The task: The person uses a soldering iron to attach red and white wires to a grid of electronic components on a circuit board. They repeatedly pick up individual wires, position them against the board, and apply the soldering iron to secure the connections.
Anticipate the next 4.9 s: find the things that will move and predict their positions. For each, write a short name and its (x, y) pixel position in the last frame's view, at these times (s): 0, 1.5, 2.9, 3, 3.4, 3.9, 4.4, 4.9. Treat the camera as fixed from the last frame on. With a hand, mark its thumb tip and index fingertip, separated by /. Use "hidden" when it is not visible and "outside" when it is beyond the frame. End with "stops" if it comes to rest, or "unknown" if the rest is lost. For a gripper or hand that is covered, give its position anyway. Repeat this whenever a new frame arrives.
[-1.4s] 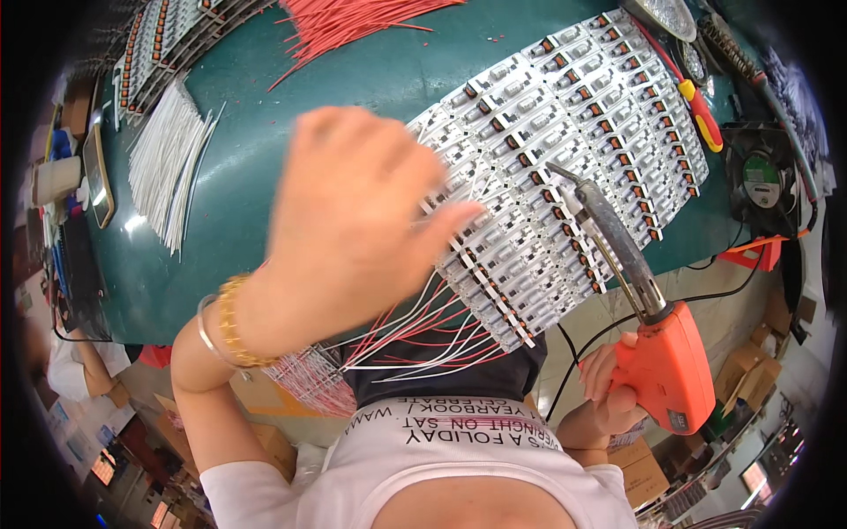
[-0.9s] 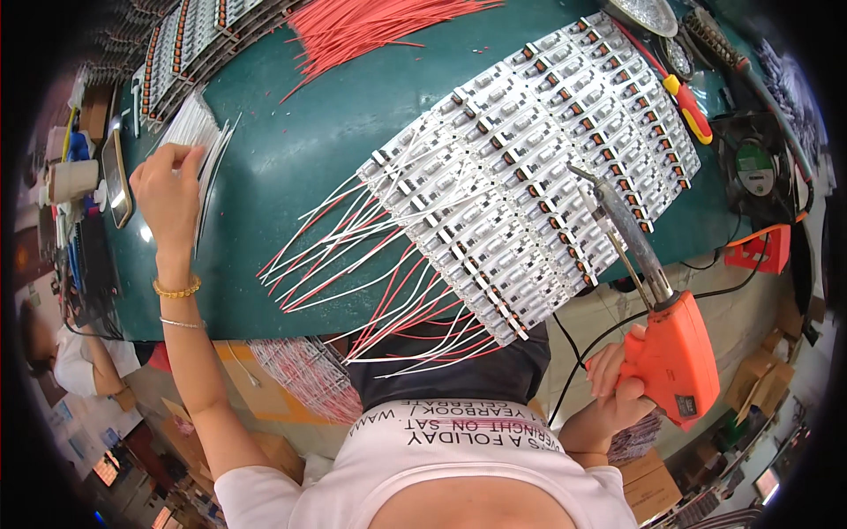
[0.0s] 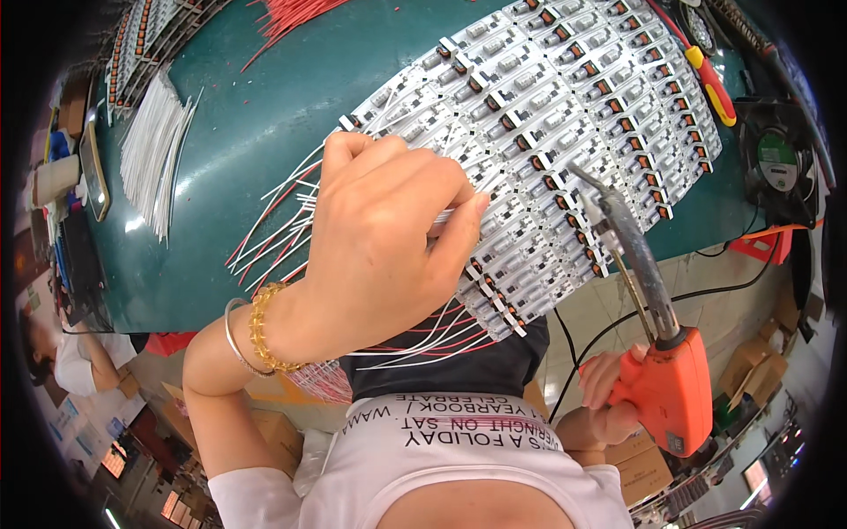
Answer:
orange soldering gun: (667, 346) (635, 340) (655, 359) (641, 357) (632, 353) (648, 362) (626, 361) (636, 365)
small bunch of white wires: (447, 216) (462, 225) (465, 255) (466, 257) (468, 251) (470, 244) (472, 236) (482, 244)
left hand: (462, 201)/(451, 217) (475, 215)/(467, 221) (489, 229)/(483, 244) (490, 229)/(485, 244) (489, 228)/(485, 244) (489, 230)/(487, 244) (494, 247)/(493, 257) (497, 247)/(493, 262)
right hand: (617, 430)/(628, 335) (605, 420)/(583, 386) (606, 438)/(619, 354) (601, 434)/(599, 387) (588, 418)/(580, 410) (603, 440)/(618, 354) (584, 430)/(579, 407) (594, 439)/(587, 394)

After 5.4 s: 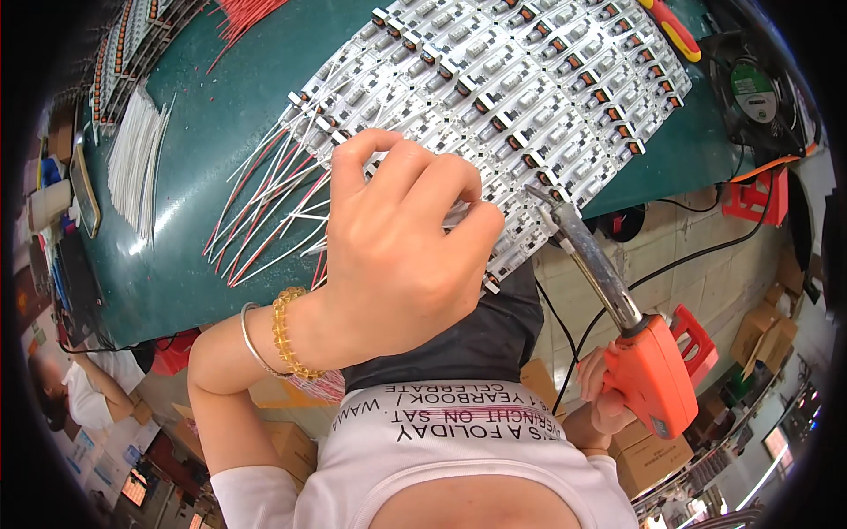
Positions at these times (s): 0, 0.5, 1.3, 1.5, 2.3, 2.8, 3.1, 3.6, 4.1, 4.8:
orange soldering gun: (637, 333) (634, 333) (674, 309) (671, 307) (665, 344) (621, 340) (638, 347) (636, 352) (633, 355) (673, 323)
small bunch of white wires: (457, 216) (462, 226) (393, 228) stops
white wire: hidden hidden hidden hidden (452, 261) (456, 257) (457, 253) hidden hidden (408, 321)
left hand: (468, 218)/(469, 223) (469, 218)/(467, 229) (148, 151)/(143, 148) (149, 151)/(145, 153) (452, 252)/(457, 249) (457, 246)/(464, 244) (456, 244)/(463, 243) (476, 261)/(482, 263) (476, 259)/(482, 260) (151, 150)/(149, 154)
right hand: (605, 416)/(598, 368) (595, 410)/(582, 376) (631, 398)/(637, 309) (629, 393)/(637, 305) (618, 420)/(628, 333) (589, 409)/(579, 390) (599, 419)/(610, 340) (609, 417)/(598, 377) (599, 417)/(584, 383) (626, 397)/(638, 314)

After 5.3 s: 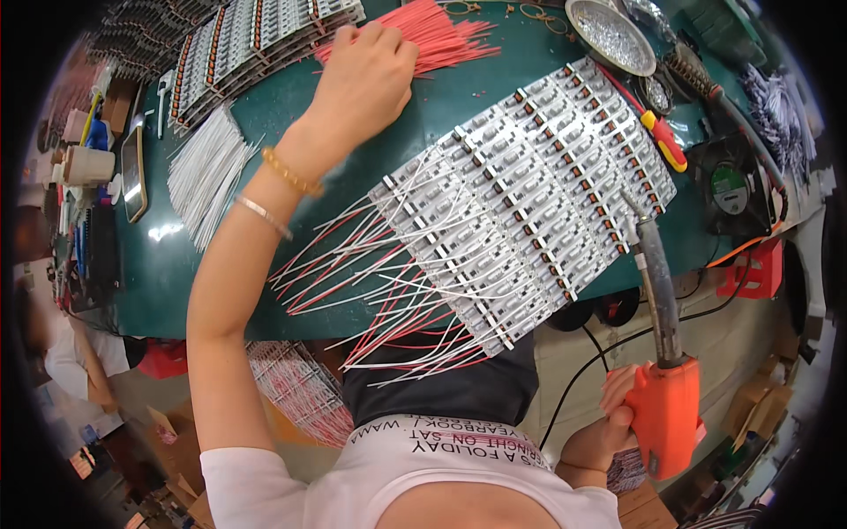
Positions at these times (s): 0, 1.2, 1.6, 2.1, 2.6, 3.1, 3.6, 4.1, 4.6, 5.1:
orange soldering gun: (668, 368) (644, 328) (650, 321) (654, 321) (654, 322) (655, 321) (654, 320) (662, 313) (611, 245) (594, 255)
small bunch of red wires: hidden (421, 61) (388, 59) (358, 116) (373, 112) (391, 101) (344, 72) (392, 134) (412, 165) (413, 167)
left hand: (402, 74)/(405, 59) (398, 27)/(376, 25) (360, 29)/(347, 30) (327, 125)/(329, 115) (359, 123)/(376, 91) (371, 110)/(386, 94) (353, 57)/(353, 67) (407, 138)/(395, 146) (430, 162)/(414, 164) (434, 166)/(415, 167)
right hand: (623, 403)/(617, 388) (607, 381)/(623, 331) (607, 383)/(625, 323) (613, 382)/(630, 321) (610, 382)/(629, 326) (614, 380)/(630, 323) (614, 379)/(629, 324) (608, 385)/(607, 358) (590, 350)/(608, 284) (579, 348)/(597, 300)

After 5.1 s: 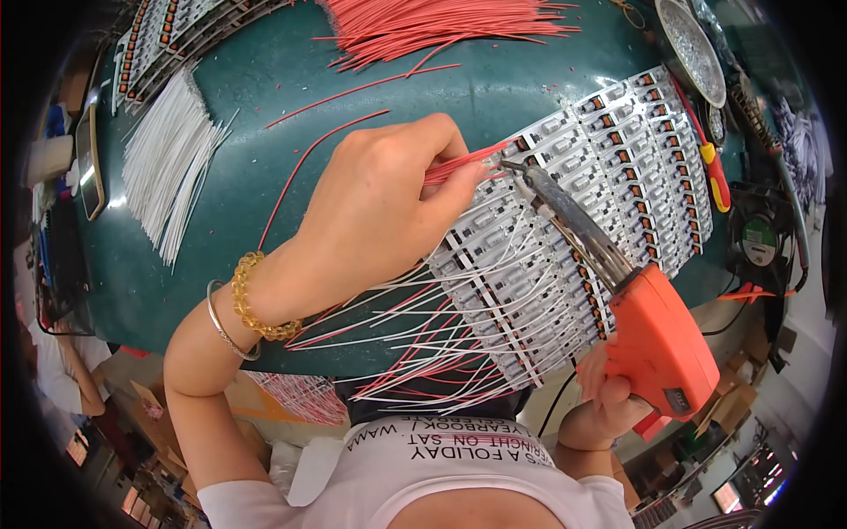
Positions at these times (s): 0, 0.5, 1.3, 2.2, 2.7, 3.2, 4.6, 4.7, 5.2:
orange soldering gun: (629, 286) (643, 294) (638, 307) (655, 323) (656, 341) (637, 328) (627, 336) (631, 339) (642, 341)
small bunch of red wires: (443, 169) (445, 168) (452, 181) (459, 147) (475, 191) (477, 203) (485, 222) stops
left hand: (473, 171)/(446, 170) (475, 170)/(448, 168) (470, 188)/(456, 182) (450, 151)/(447, 145) (485, 199)/(472, 192) (480, 206)/(469, 203) (493, 224)/(485, 222) (491, 220)/(484, 219) (491, 219)/(494, 209)
right hand: (605, 388)/(621, 328) (610, 397)/(624, 318) (603, 396)/(620, 332) (632, 401)/(619, 330) (614, 429)/(623, 342) (615, 412)/(615, 346) (594, 423)/(601, 359) (599, 419)/(610, 358) (624, 413)/(618, 346)

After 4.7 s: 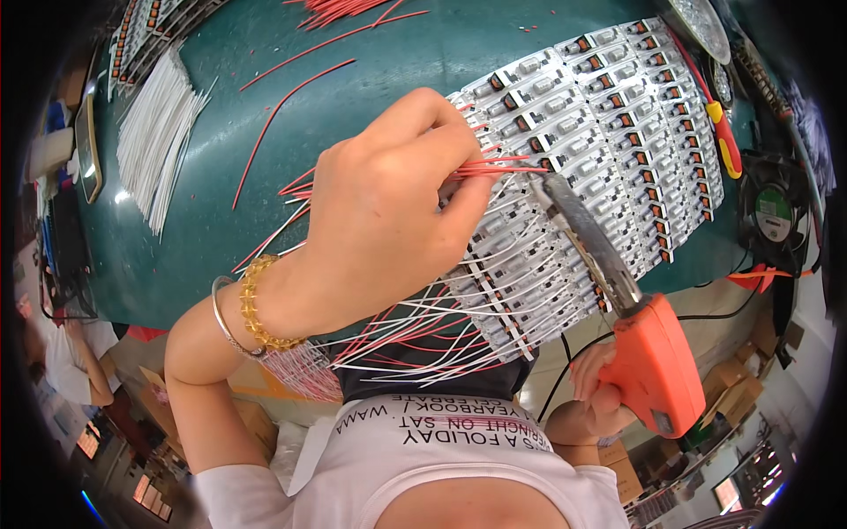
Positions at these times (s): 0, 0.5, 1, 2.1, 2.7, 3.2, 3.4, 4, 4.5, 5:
orange soldering gun: (635, 313) (648, 316) (662, 335) (642, 332) (631, 343) (626, 341) (627, 344) (634, 346) (647, 361) (618, 354)
small bunch of red wires: (466, 171) (463, 163) (466, 177) (465, 185) (495, 214) (493, 210) (492, 209) (490, 205) (504, 227) (518, 221)
left hand: (470, 169)/(460, 167) (469, 168)/(470, 156) (463, 191)/(482, 174) (484, 198)/(484, 178) (480, 223)/(485, 227) unknown
right hand: (598, 400)/(613, 333) (626, 395)/(622, 321) (617, 422)/(624, 330) (609, 400)/(615, 338) (598, 424)/(595, 367) (596, 421)/(579, 384) (590, 421)/(585, 375) (601, 422)/(614, 343) (608, 436)/(618, 347) (586, 428)/(577, 389)

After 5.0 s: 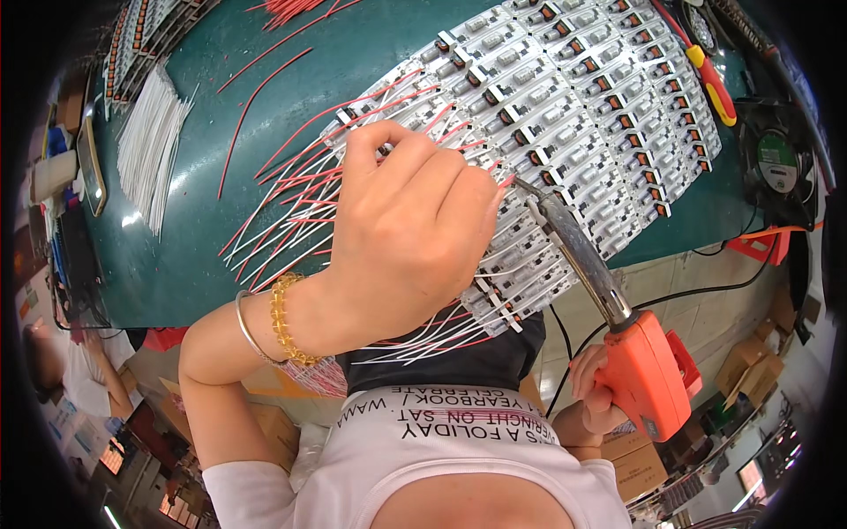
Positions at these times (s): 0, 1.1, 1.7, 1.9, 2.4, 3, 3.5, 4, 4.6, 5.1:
orange soldering gun: (625, 328) (633, 341) (646, 340) (672, 329) (668, 319) (664, 320) (664, 325) (665, 328) (649, 344) (631, 349)
small bunch of red wires: (500, 189) (511, 204) (466, 198) (450, 196) (412, 192) (412, 192) (412, 192) (412, 192) hidden hidden
curved red wire: (247, 104) (247, 104) (247, 104) (247, 104) (327, 42) (347, 60) (336, 57) (340, 58) (503, 234) (516, 232)
straight red wire: (283, 41) (283, 41) (283, 41) (283, 41) (283, 41) outside (340, 36) outside hidden hidden
left hand: (478, 189)/(479, 200) (495, 210)/(498, 214) (493, 210)/(496, 211) (426, 160)/(431, 147) (303, 44)/(301, 32) (317, 64)/(346, 35) (304, 67)/(307, 52) (319, 64)/(339, 39) (473, 223)/(476, 224) (491, 233)/(499, 239)
right hand: (593, 410)/(584, 369) (602, 416)/(583, 391) (602, 425)/(613, 343) (627, 412)/(634, 326) (625, 400)/(635, 321) (622, 396)/(632, 320) (623, 398)/(629, 324) (621, 400)/(629, 325) (609, 418)/(621, 337) (602, 424)/(582, 391)

